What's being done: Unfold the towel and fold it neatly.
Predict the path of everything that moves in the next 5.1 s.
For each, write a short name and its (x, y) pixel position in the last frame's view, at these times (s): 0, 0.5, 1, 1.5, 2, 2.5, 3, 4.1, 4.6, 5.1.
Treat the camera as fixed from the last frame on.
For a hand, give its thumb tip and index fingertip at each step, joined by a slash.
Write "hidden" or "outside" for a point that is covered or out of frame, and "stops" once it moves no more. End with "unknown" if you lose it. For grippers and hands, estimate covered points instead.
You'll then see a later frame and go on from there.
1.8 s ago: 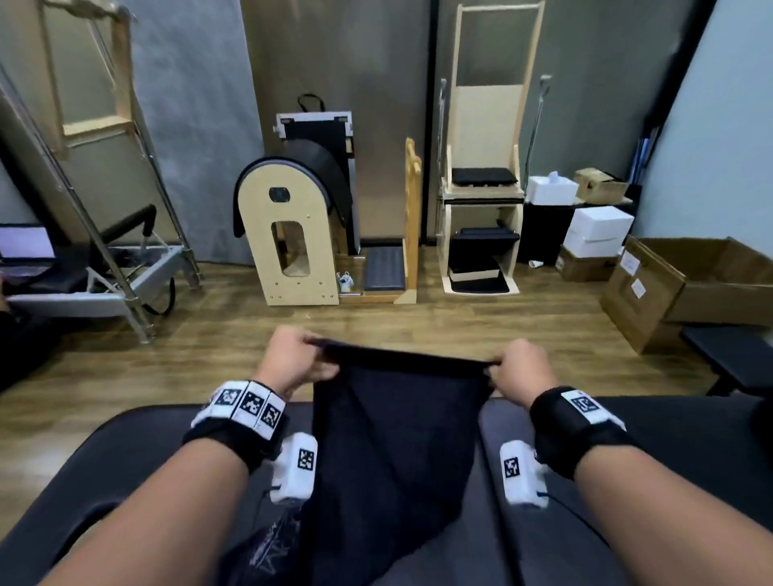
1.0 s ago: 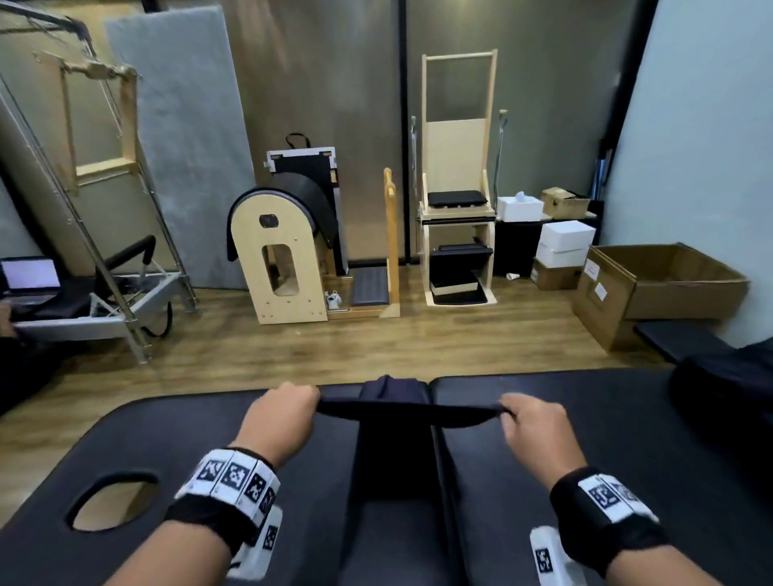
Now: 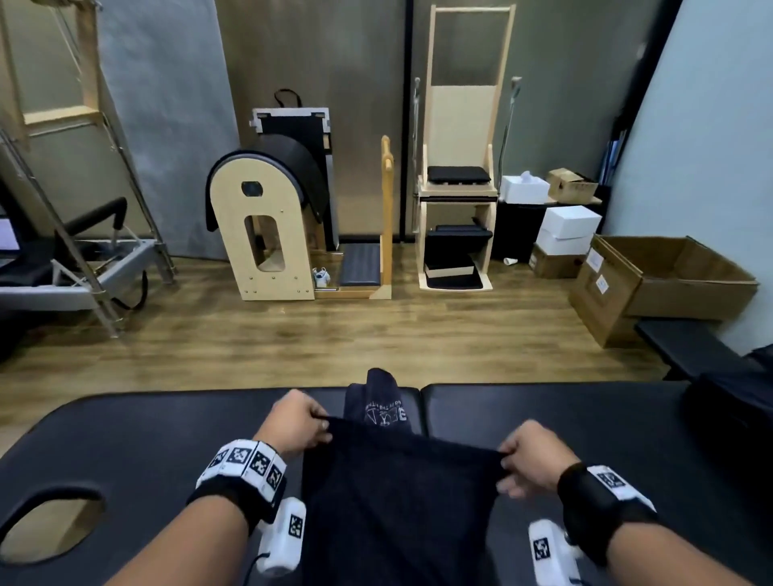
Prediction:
dark navy towel with white logo: (396, 489) (450, 198) (533, 446) (577, 571) (542, 526) (486, 448) (477, 454) (517, 371) outside (530, 544)
left hand: (320, 434)/(327, 443) (341, 169)/(349, 148) (428, 462)/(438, 459) outside (447, 492)/(450, 512) (406, 372)/(406, 379) (405, 378)/(405, 381) (444, 410)/(447, 412) outside (453, 513)/(450, 492)
right hand: (518, 478)/(508, 481) (614, 182)/(599, 168) (680, 487)/(658, 474) outside (650, 516)/(650, 529) (538, 371)/(536, 372) (508, 374)/(508, 376) (633, 415)/(648, 410) outside (592, 518)/(581, 485)

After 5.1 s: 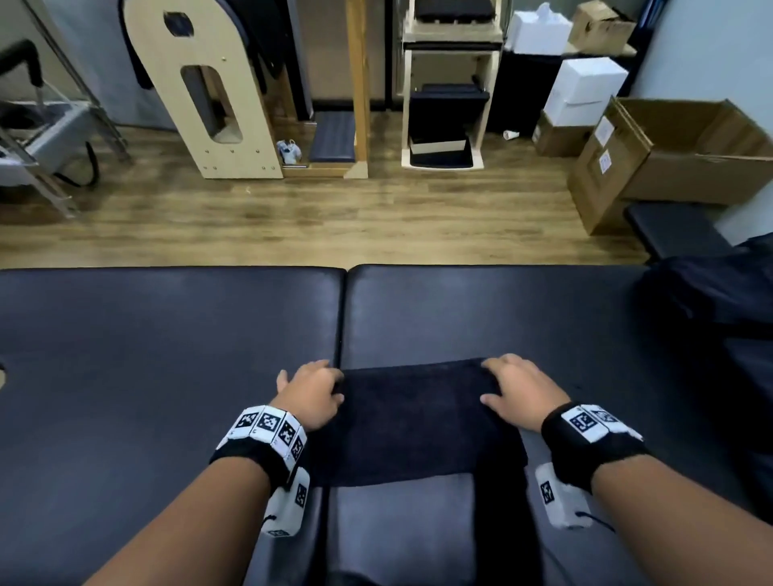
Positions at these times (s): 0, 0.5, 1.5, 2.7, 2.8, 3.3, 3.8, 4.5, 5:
dark navy towel with white logo: (413, 423) (413, 422) (461, 440) (471, 387) (471, 393) (564, 488) outside outside outside
left hand: (339, 394)/(344, 374) (353, 419)/(342, 396) (372, 562)/(379, 531) (441, 392)/(420, 376) (447, 388)/(425, 380) (533, 480)/(512, 471) outside outside outside
right hand: (480, 402)/(482, 371) (497, 427)/(487, 416) (482, 581)/(479, 538) (507, 393)/(517, 401) (502, 409)/(513, 409) (606, 509)/(604, 503) outside outside outside

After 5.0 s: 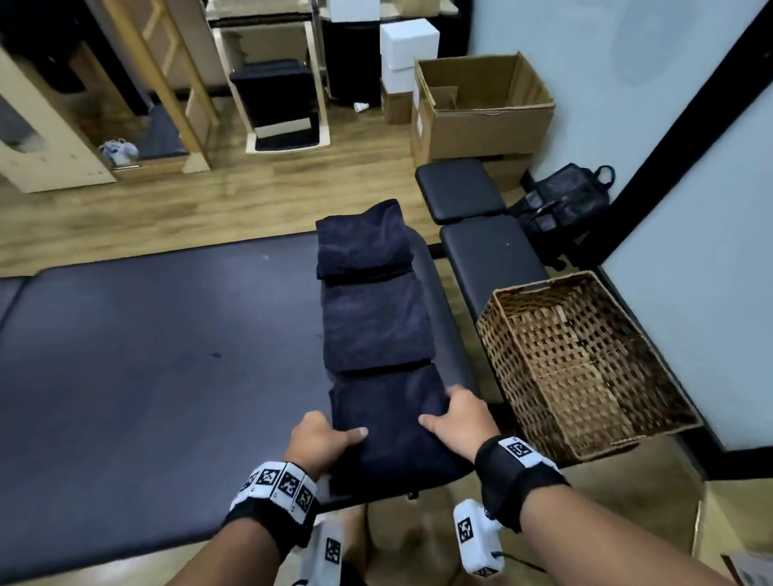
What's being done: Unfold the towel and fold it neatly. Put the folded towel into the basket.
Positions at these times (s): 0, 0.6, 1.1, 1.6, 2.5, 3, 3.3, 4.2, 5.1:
dark navy towel with white logo: (393, 425) (488, 413) (582, 354) (565, 342) (560, 332) (556, 334) (556, 334) (556, 334) hidden
dark navy towel: (409, 417) (409, 417) (409, 417) (409, 417) (409, 417) (409, 417) (400, 424) (535, 372) (551, 331)
left hand: (375, 432)/(339, 444) (492, 412)/(468, 408) (565, 331)/(557, 317) (563, 302)/(561, 301) (570, 329)/(561, 327) (487, 349)/(476, 359) (382, 433)/(350, 423) (547, 360)/(522, 354) (550, 323)/(545, 322)
right hand: (418, 418)/(438, 403) (536, 397)/(532, 391) (622, 361)/(628, 357) (587, 356)/(586, 356) (578, 352)/(579, 348) (529, 355)/(527, 356) (444, 403)/(461, 410) (582, 365)/(576, 360) (572, 347)/(580, 347)

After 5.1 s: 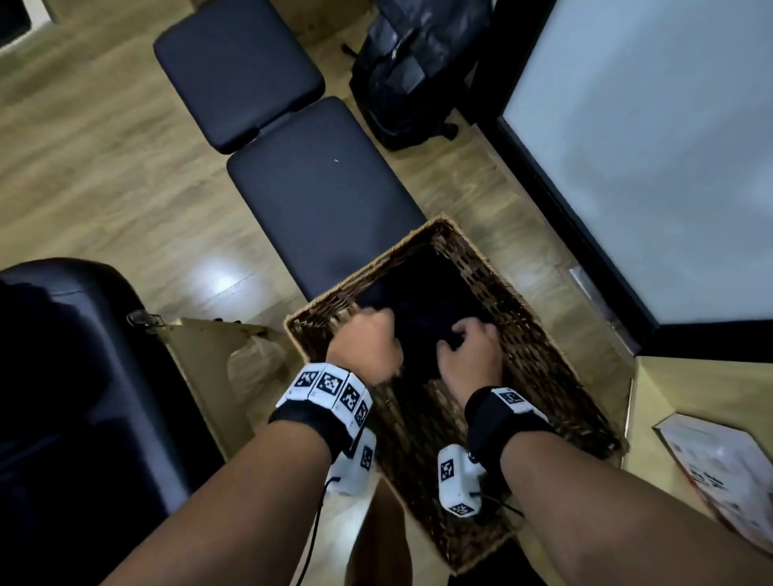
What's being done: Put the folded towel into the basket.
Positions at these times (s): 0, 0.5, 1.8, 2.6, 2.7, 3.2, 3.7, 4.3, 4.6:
dark navy towel: outside outside outside (489, 409) (498, 404) (499, 390) (488, 375) stops
dark navy towel: hidden hidden hidden hidden hidden hidden (23, 572) (23, 572) outside
left hand: (392, 338)/(391, 328) (310, 400)/(314, 387) outside (460, 378)/(460, 358) (472, 376)/(470, 353) (477, 387)/(492, 345) (425, 374)/(424, 362) outside outside
right hand: (443, 344)/(457, 334) (389, 395)/(398, 398) outside (516, 448)/(519, 438) (525, 449)/(535, 437) (494, 404)/(516, 386) (443, 424)/(456, 436) (34, 583)/(94, 552) outside/(47, 551)

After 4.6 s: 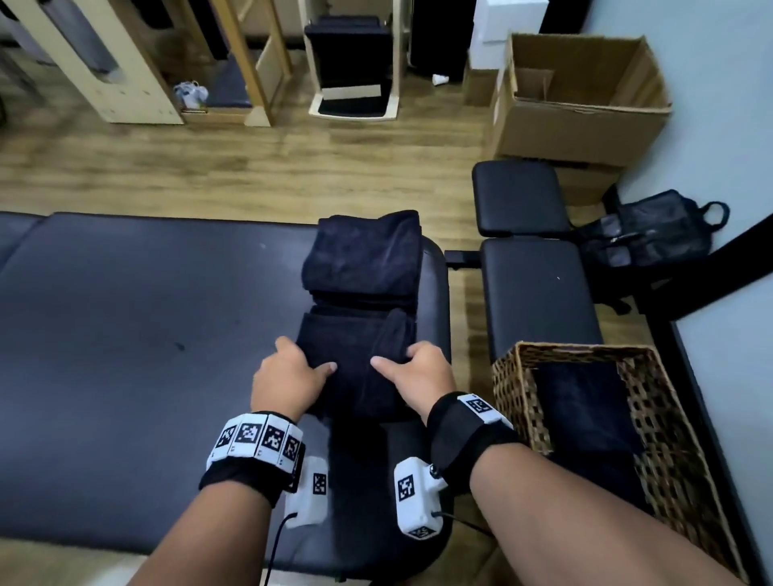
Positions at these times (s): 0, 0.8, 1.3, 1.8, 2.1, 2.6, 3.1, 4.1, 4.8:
dark navy towel: (356, 360) (491, 337) (627, 412) (607, 415) (598, 400) stops
dark navy towel: hidden (356, 348) (356, 348) (356, 348) (356, 348) (356, 348) (373, 378) (655, 504) (615, 502)
left hand: (334, 364)/(295, 361) (470, 310)/(478, 332) (617, 378)/(642, 355) (597, 407)/(610, 386) (606, 390)/(597, 386) (370, 335)/(354, 337) (359, 385)/(341, 379) (607, 466)/(607, 461) (589, 503)/(584, 489)
right hand: (376, 358)/(399, 363) (534, 345)/(529, 320) (632, 443)/(635, 441) (613, 447)/(619, 442) (609, 441)/(603, 448) (454, 360)/(454, 367) (388, 369)/(399, 372) (666, 556)/(681, 561) (644, 513)/(638, 519)

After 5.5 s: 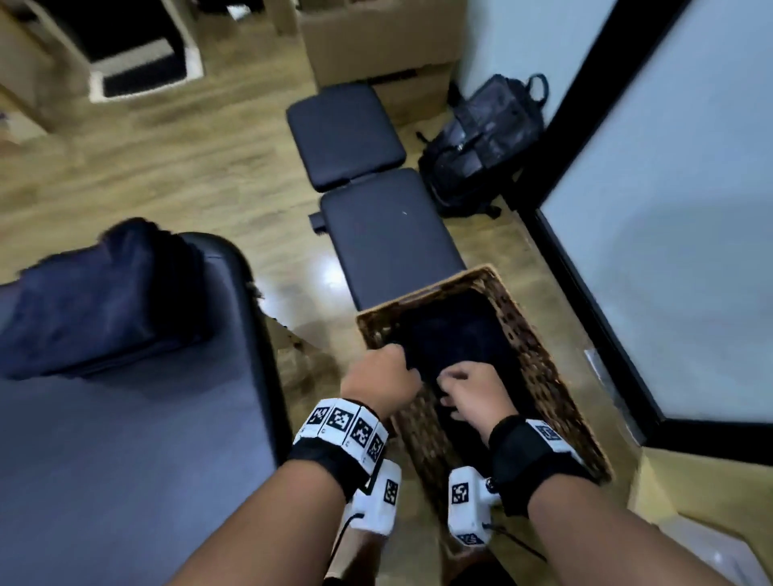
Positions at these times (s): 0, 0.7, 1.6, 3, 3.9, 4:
dark navy towel: (91, 302) (116, 292) (260, 352) (471, 338) (398, 327) (398, 327)
left hand: (412, 371)/(400, 372) (9, 330)/outside (209, 343)/(238, 370) (446, 354)/(462, 317) (90, 309)/(84, 302) (82, 337)/(43, 330)
right hand: (437, 377)/(432, 380) (111, 284)/(145, 289) (277, 379)/(271, 352) (475, 393)/(504, 352) (199, 301)/(216, 311) (143, 309)/(185, 313)

